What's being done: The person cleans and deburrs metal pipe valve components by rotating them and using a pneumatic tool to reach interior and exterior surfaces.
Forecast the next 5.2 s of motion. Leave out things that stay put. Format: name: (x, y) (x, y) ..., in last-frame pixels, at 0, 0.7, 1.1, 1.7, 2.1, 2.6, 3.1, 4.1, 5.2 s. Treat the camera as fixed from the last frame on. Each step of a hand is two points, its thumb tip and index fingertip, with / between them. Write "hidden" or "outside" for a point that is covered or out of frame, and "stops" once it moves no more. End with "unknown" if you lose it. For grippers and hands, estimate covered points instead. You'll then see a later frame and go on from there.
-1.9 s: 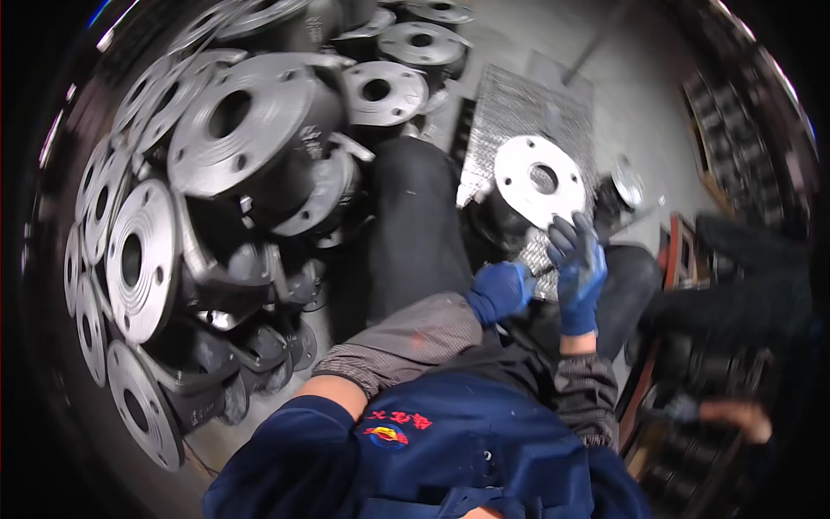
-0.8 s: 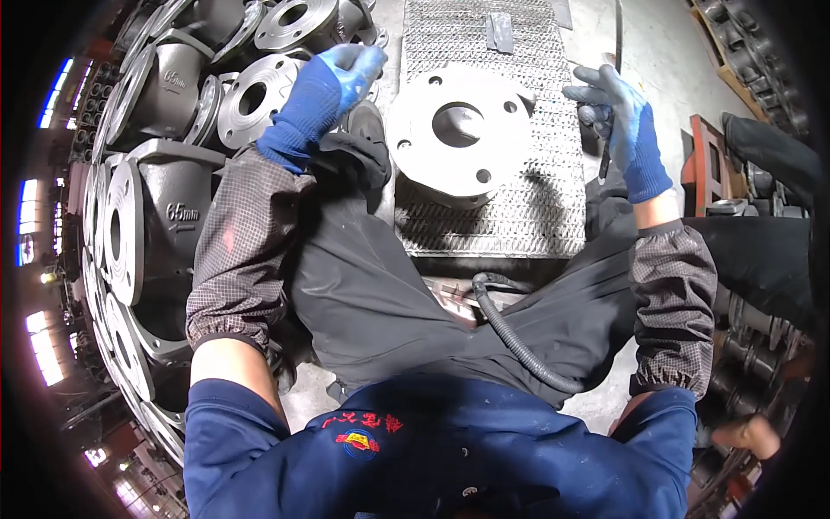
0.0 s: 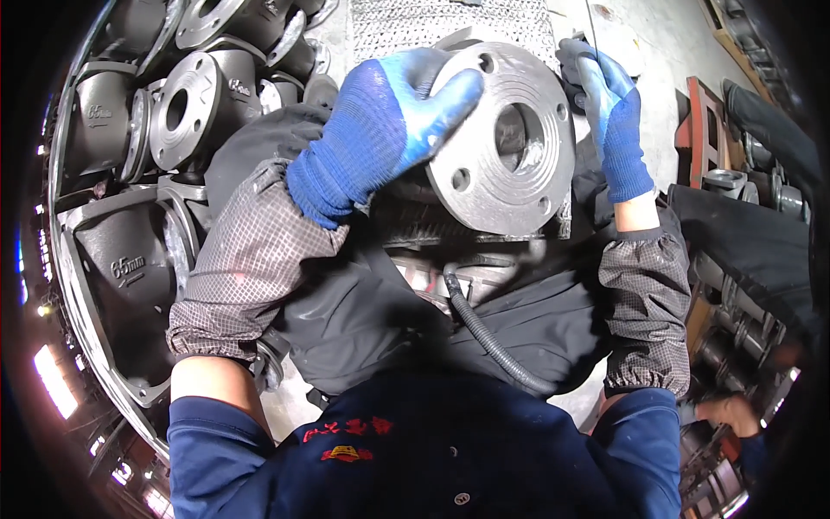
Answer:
grey cast metal flanged valve body: (493, 136) (483, 186) (411, 164) (391, 164) (397, 125) (377, 116) (418, 134) (484, 117) (465, 170)
thin flat metal scraper blade: (595, 45) (586, 89) (520, 74) (463, 78) (527, 115) (479, 83) (542, 91) hidden (584, 86)
left hand: (481, 89)/(457, 78) (447, 153)/(457, 106) (342, 74)/(347, 64) (438, 231)/(338, 122) (344, 152)/(309, 79) (279, 115)/(285, 80) (345, 153)/(337, 112) (409, 78)/(407, 69) (358, 119)/(389, 111)
right hand: (583, 59)/(567, 44) (574, 134)/(554, 105) (489, 112)/(481, 102) (445, 103)/(424, 133) (511, 99)/(490, 110) (464, 74)/(439, 79) (516, 117)/(510, 103) (440, 99)/(444, 70) (551, 131)/(547, 110)

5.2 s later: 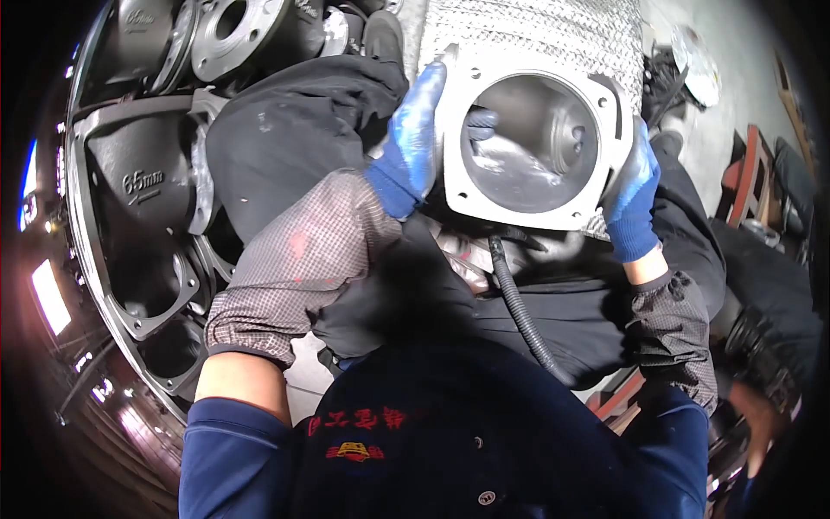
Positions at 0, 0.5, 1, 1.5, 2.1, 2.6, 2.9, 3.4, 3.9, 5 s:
grey cast metal flanged valve body: (529, 145) (513, 166) (516, 138) (518, 111) (499, 52) (465, 37) (478, 34) (520, 23) (491, 47) (506, 64)
thin flat metal scraper blade: (667, 101) (656, 122) (636, 102) (615, 105) (597, 81) (588, 50) (598, 43) (618, 56) (604, 55) (623, 62)
left hand: (435, 66)/(467, 65) (411, 89)/(436, 79) (442, 121)/(450, 71) (516, 181)/(486, 30) (432, 13)/outside outside outside (463, 9)/outside outside outside
right hand: (625, 133)/(624, 111) (609, 155)/(607, 130) (607, 120)/(573, 105) (588, 103)/(561, 92) (599, 65)/(571, 56) (585, 43)/(558, 40) (592, 44)/(560, 39) (609, 53)/(584, 41) (594, 51)/(571, 39) (615, 57)/(586, 45)

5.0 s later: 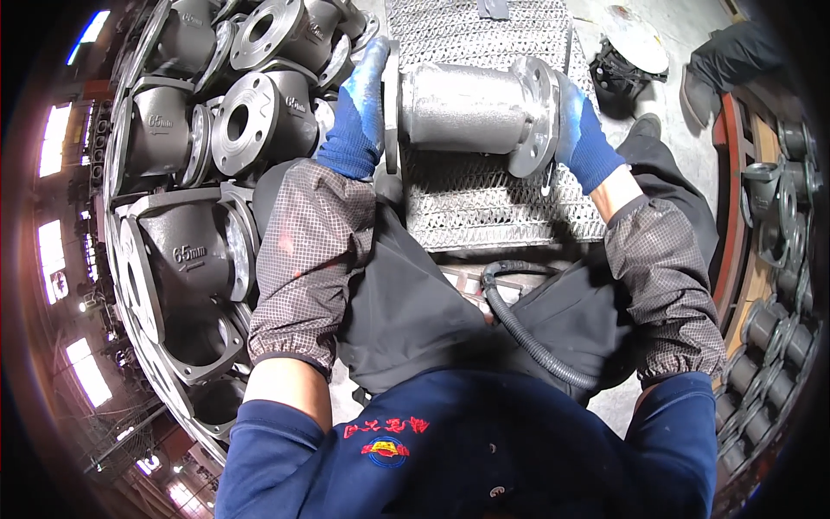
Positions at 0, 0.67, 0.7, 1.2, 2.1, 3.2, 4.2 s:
grey cast metal flanged valve body: (467, 112) (483, 146) (479, 150) (486, 129) (458, 123) stops
thin flat metal scraper blade: (567, 71) (580, 111) (577, 115) (579, 113) (588, 216) (548, 160) (526, 128)
left hand: (380, 42)/(402, 45) (401, 82)/(416, 64) (404, 90)/(415, 61) (436, 53)/(440, 31) (377, 72)/(380, 39) (379, 47)/(403, 41) (372, 50)/(390, 42)
right hand: (557, 70)/(533, 71) (563, 102)/(539, 100) (560, 105)/(535, 103) (570, 74)/(546, 75) (579, 223)/(541, 210) (551, 207)/(560, 164) (525, 178)/(530, 145)

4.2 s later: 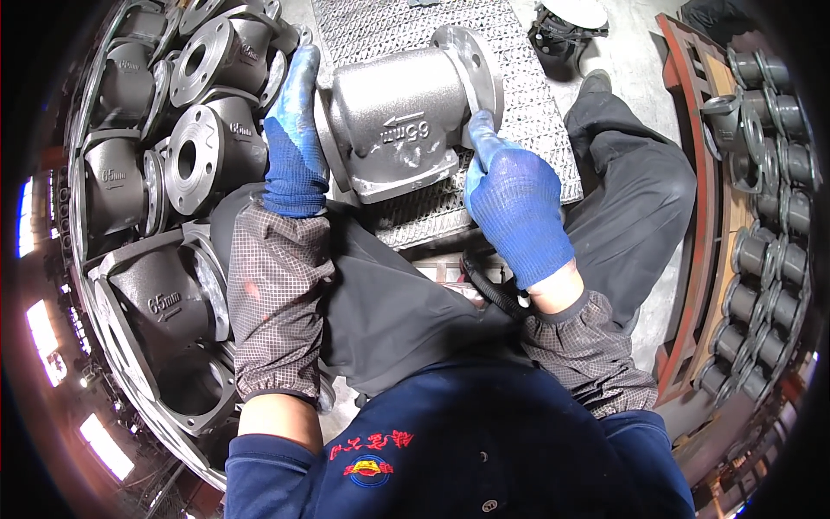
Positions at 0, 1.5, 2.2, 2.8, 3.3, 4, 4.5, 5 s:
grey cast metal flanged valve body: (405, 117) (406, 116) (400, 115) (397, 112) (395, 117) (409, 103) (413, 79) (424, 102)
thin flat metal scraper blade: (472, 104) (489, 128) (503, 132) (494, 95) (463, 50) (524, 5) (560, 77) (528, 169)
left hand: (300, 57)/(319, 47) (314, 76)/(312, 46) (312, 83)/(303, 44) (300, 76)/(301, 50) (308, 56)/(322, 43) (324, 49)/(320, 23) (319, 35)/(324, 27) (320, 72)/(338, 76)
right hand: (481, 154)/(479, 120) (493, 180)/(497, 140) (508, 164)/(506, 130) (490, 129)/(497, 86) (459, 92)/(461, 48) (533, 29)/(522, 8) (554, 82)/(544, 78) (514, 179)/(503, 185)

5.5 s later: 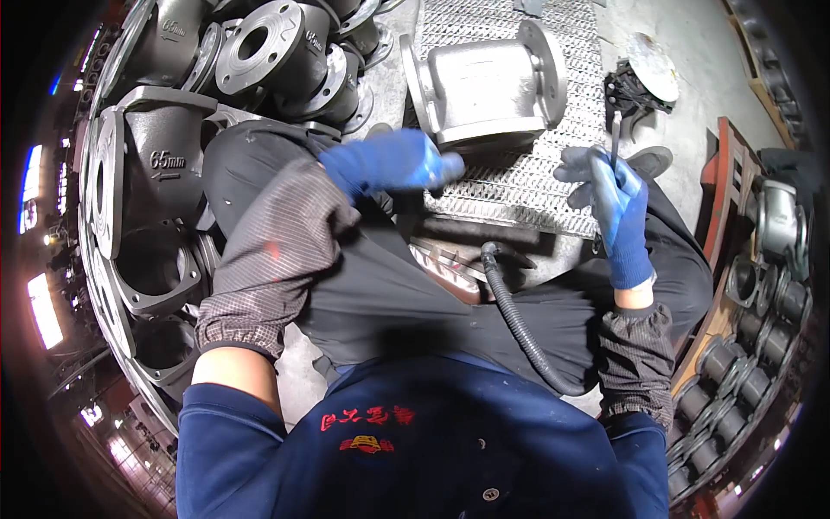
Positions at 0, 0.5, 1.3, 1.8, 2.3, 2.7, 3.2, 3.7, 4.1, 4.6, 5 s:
thin flat metal scraper blade: (612, 162) (586, 198) (628, 267) (610, 282) (606, 234) (526, 180) (562, 202) (453, 154) (432, 95) (435, 74) (427, 94)
pneumatic grinder with ribbed black hose: (492, 250) (519, 257) (540, 251) (507, 248) (504, 204) (529, 173) (472, 164) (452, 126) (444, 103) (451, 100) (451, 105)
left hand: (472, 168)/(441, 173) (542, 251)/(539, 258) (524, 288)/(532, 295) (463, 115)/(506, 116) (487, 126)/(517, 127) (506, 117)/(526, 110) (462, 94)/(508, 108) (442, 99)/(481, 102) (428, 106)/(459, 96) (435, 119)/(460, 111) (454, 133)/(461, 113)
right hand: (595, 153)/(576, 157) (560, 185)/(559, 192) (575, 280)/(564, 226) (548, 292)/(544, 229) (542, 257)/(543, 204) (499, 175)/(528, 184) (510, 189)/(496, 178) (444, 153)/(438, 87) (431, 104)/(428, 70) (429, 100)/(435, 63) (435, 103)/(434, 75)

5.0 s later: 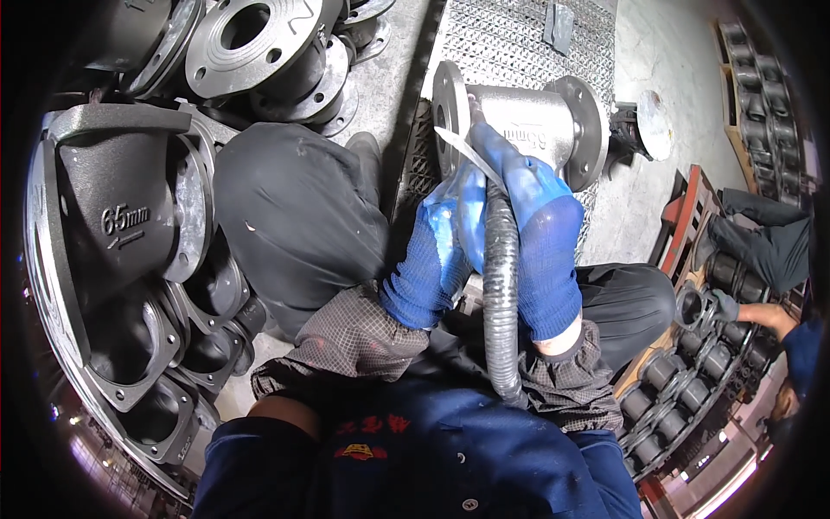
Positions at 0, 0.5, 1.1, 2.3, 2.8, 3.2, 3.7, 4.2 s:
grey cast metal flanged valve body: (521, 127) (521, 127) (521, 127) (521, 127) (521, 127) (521, 127) (513, 122) (493, 139)
thin flat metal scraper blade: (477, 161) (480, 156) (489, 160) (572, 248) (623, 222) (639, 213) hidden hidden
pneumatic grinder with ribbed black hose: (493, 171) (494, 172) (498, 171) (525, 243) (605, 241) (631, 242) (587, 263) (587, 263)
left hand: (483, 197)/(485, 166) (477, 192)/(486, 174) (475, 194)/(480, 168) (522, 205)/(555, 213) (625, 191)/(620, 204) (579, 85)/(540, 60) (475, 74)/(474, 68) (498, 119)/(451, 42)
right hand: (486, 177)/(489, 139) (486, 174)/(488, 130) (478, 186)/(488, 132) (573, 262)/(512, 281) (595, 239)/(603, 235) (639, 217)/(625, 217) (625, 152)/(610, 147) (602, 129)/(581, 132)

